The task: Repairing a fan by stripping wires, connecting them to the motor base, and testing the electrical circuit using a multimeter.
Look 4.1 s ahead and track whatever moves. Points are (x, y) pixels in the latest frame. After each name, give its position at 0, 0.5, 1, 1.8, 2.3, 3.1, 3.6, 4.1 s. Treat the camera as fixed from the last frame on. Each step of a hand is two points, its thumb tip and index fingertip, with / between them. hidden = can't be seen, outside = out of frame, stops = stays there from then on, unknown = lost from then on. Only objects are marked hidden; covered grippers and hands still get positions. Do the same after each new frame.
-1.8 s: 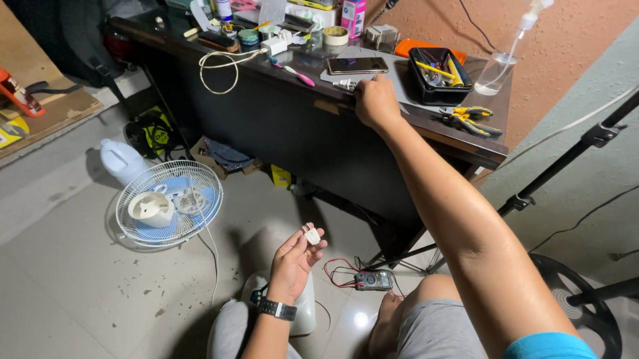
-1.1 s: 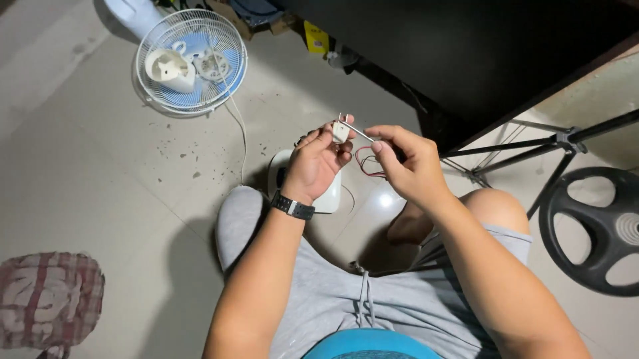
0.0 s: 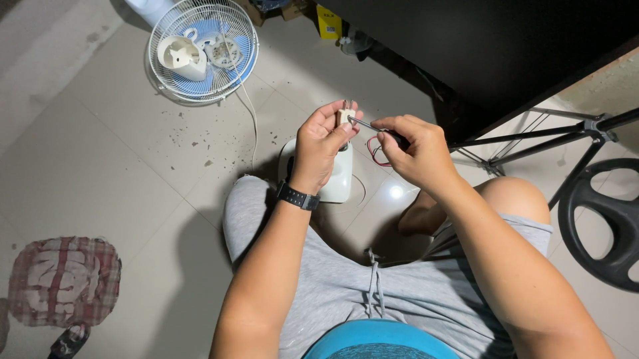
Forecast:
white plug body: (346, 118) (347, 116) (344, 116) (354, 125) (367, 141) stops
black-handled screwdriver: (387, 133) (374, 139) (375, 131) (401, 129) (400, 121) (402, 116) (406, 112) (393, 119)
left hand: (349, 125)/(344, 102) (347, 122)/(351, 102) (351, 123)/(339, 101) (353, 123)/(351, 120) (359, 133)/(364, 133) (358, 136)/(362, 134) (361, 134)/(366, 133) (359, 139)/(362, 130)
right hand: (384, 134)/(375, 125) (382, 139)/(365, 138) (377, 136)/(367, 123) (394, 128)/(398, 111) (380, 127)/(384, 116) (380, 124)/(387, 112) (387, 123)/(392, 99) (376, 127)/(381, 113)

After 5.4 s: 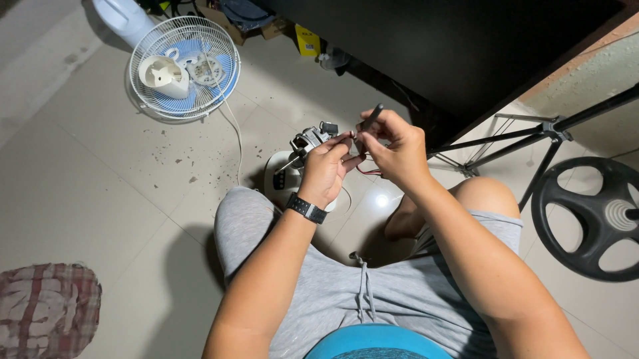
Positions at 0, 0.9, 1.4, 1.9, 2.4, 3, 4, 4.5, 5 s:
black-handled screwdriver: (369, 120) (379, 120) (374, 123) (377, 114) (369, 120) (377, 114) (405, 97) (403, 104) (383, 125)
left hand: (348, 144)/(348, 133) (350, 143)/(352, 131) (351, 141)/(350, 131) (353, 140)/(352, 133) (356, 141)/(355, 137) (358, 137)/(358, 130) (359, 124)/(357, 126) (363, 125)/(358, 125) (363, 128)/(359, 126)
right hand: (362, 134)/(363, 113) (364, 132)/(363, 112) (361, 131)/(365, 119) (363, 132)/(369, 107) (363, 136)/(364, 118) (369, 131)/(370, 109) (384, 112)/(395, 91) (389, 121)/(386, 112) (368, 136)/(370, 133)

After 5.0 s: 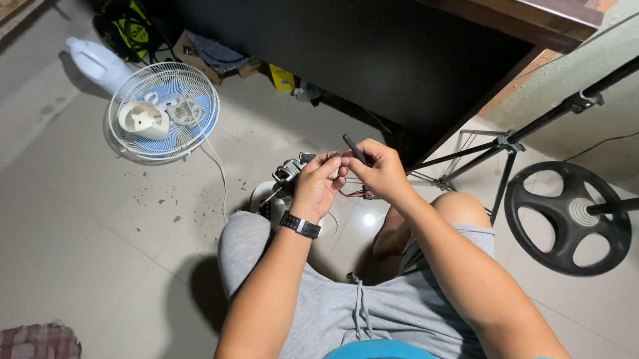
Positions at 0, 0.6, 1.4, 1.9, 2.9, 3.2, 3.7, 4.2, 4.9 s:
white plug body: (334, 171) (333, 167) (330, 170) (324, 160) (333, 150) (333, 150) (336, 153) (334, 153) (340, 152)
black-handled screwdriver: (356, 152) outside outside (388, 134) (357, 151) (361, 150) (365, 144) (367, 147) (359, 152)
left hand: (339, 156)/(335, 154) (334, 155)/(337, 154) (331, 158)/(333, 156) (321, 142)/(334, 142) (323, 144)/(328, 132) (323, 145)/(329, 133) (328, 146)/(335, 136) (332, 141)/(336, 136) (342, 157)/(334, 142)
right hand: (344, 162)/(346, 160) outside outside (367, 132)/(357, 140) (330, 159)/(333, 141) (333, 162)/(336, 146) (336, 163)/(340, 147) (337, 158)/(338, 140) (342, 160)/(337, 134)

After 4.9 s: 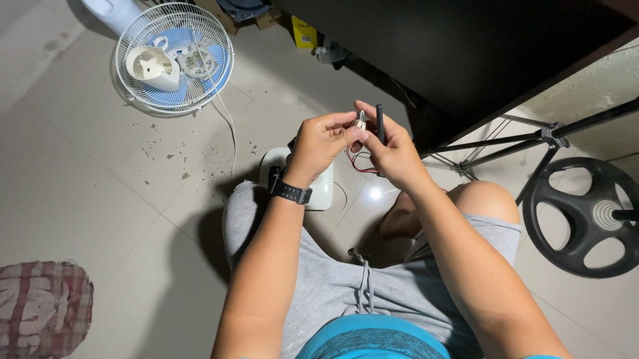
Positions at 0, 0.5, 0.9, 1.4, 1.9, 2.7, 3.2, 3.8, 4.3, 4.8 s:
white plug body: (360, 125) (353, 120) (365, 136) (359, 131) (348, 129) (356, 132) (358, 134) (357, 135) (358, 129) (356, 129)
black-handled screwdriver: (380, 127) (387, 127) (380, 139) (383, 141) (392, 125) (388, 139) (394, 140) (388, 145) (384, 132) (389, 126)
left hand: (362, 131)/(354, 113) (346, 115)/(354, 103) (368, 142)/(373, 121) (364, 137)/(365, 118) (339, 124)/(349, 112) (354, 137)/(351, 117) (364, 145)/(356, 118) (365, 148)/(358, 123) (359, 132)/(355, 119) (343, 118)/(358, 107)
right hand: (362, 133)/(359, 103) (359, 127)/(366, 112) (381, 118)/(363, 115) (384, 118)/(366, 117) (373, 123)/(368, 116) (351, 143)/(358, 121) (352, 150)/(358, 125) (356, 148)/(358, 127) (360, 138)/(356, 127) (360, 131)/(359, 132)

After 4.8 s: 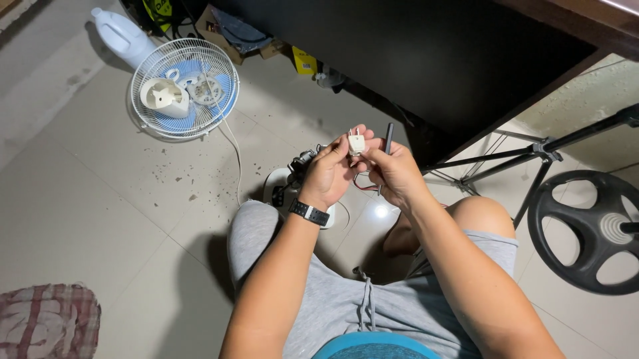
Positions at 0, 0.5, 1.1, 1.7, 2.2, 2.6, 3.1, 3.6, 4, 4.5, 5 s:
white plug body: (356, 145) (350, 148) (350, 150) (353, 151) (353, 151) (350, 138) (346, 137) (382, 103) (401, 111) (481, 25) outside
white plug cover half: hidden hidden (361, 136) (369, 131) (370, 130) (433, 60) outside outside stops
black-handled screwdriver: (388, 141) (380, 152) (384, 145) (395, 137) (397, 134) (462, 68) (452, 89) (442, 108) (434, 124) (515, 47) (465, 90)
left hand: (345, 135)/(359, 124) (339, 137)/(348, 133) (344, 135)/(351, 139) (348, 142)/(355, 136) (350, 142)/(357, 134) (348, 131)/(351, 125) (341, 127)/(349, 122) (372, 85)/(378, 80) (387, 92)/(397, 88) (364, 89)/(372, 85) (362, 89)/(371, 85)
right hand: (361, 146)/(360, 147) (361, 149)/(356, 141) (369, 137)/(363, 140) (375, 135)/(367, 134) (378, 132)/(372, 132) (438, 73)/(430, 70) outside (392, 123)/(389, 103) (405, 112)/(403, 103) (485, 29)/(487, 17) outside

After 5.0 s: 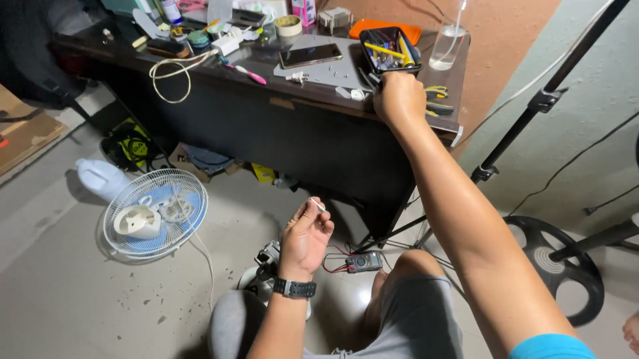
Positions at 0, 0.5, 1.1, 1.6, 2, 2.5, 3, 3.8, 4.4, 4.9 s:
white plug body: (361, 132) (365, 113) (365, 113) (365, 113) (365, 113) (365, 113) hidden hidden hidden hidden
black-handled screwdriver: (373, 187) (359, 214) (368, 211) (381, 198) (380, 200) (380, 201) (353, 212) (288, 258) (266, 230) (247, 218)
metal plug prong: (318, 204) (332, 208) (337, 201) (354, 188) (354, 189) (355, 191) (327, 211) (267, 272) (252, 249) (233, 230)
metal plug prong: hidden hidden (328, 204) (322, 118) (322, 117) (321, 118) hidden hidden hidden hidden
white power cord: (210, 261) (210, 261) (210, 261) (210, 261) (210, 261) (210, 261) (210, 261) (210, 261) (210, 261) (226, 251)
left hand: (310, 201)/(316, 197) (321, 199)/(325, 196) (322, 196)/(327, 193) (318, 120)/(318, 114) (314, 117)/(318, 112) (313, 121)/(315, 111) (303, 205)/(312, 204) (240, 281)/(247, 275) (228, 243)/(238, 244) (253, 251)/(253, 253)
right hand: (381, 90)/(384, 91) (341, 216)/(332, 210) (345, 206)/(341, 201) (360, 195)/(356, 191) (359, 196)/(357, 192) (360, 198)/(356, 194) (336, 217)/(333, 214) (278, 267)/(274, 266) (260, 245)/(257, 242) (241, 229)/(238, 228)

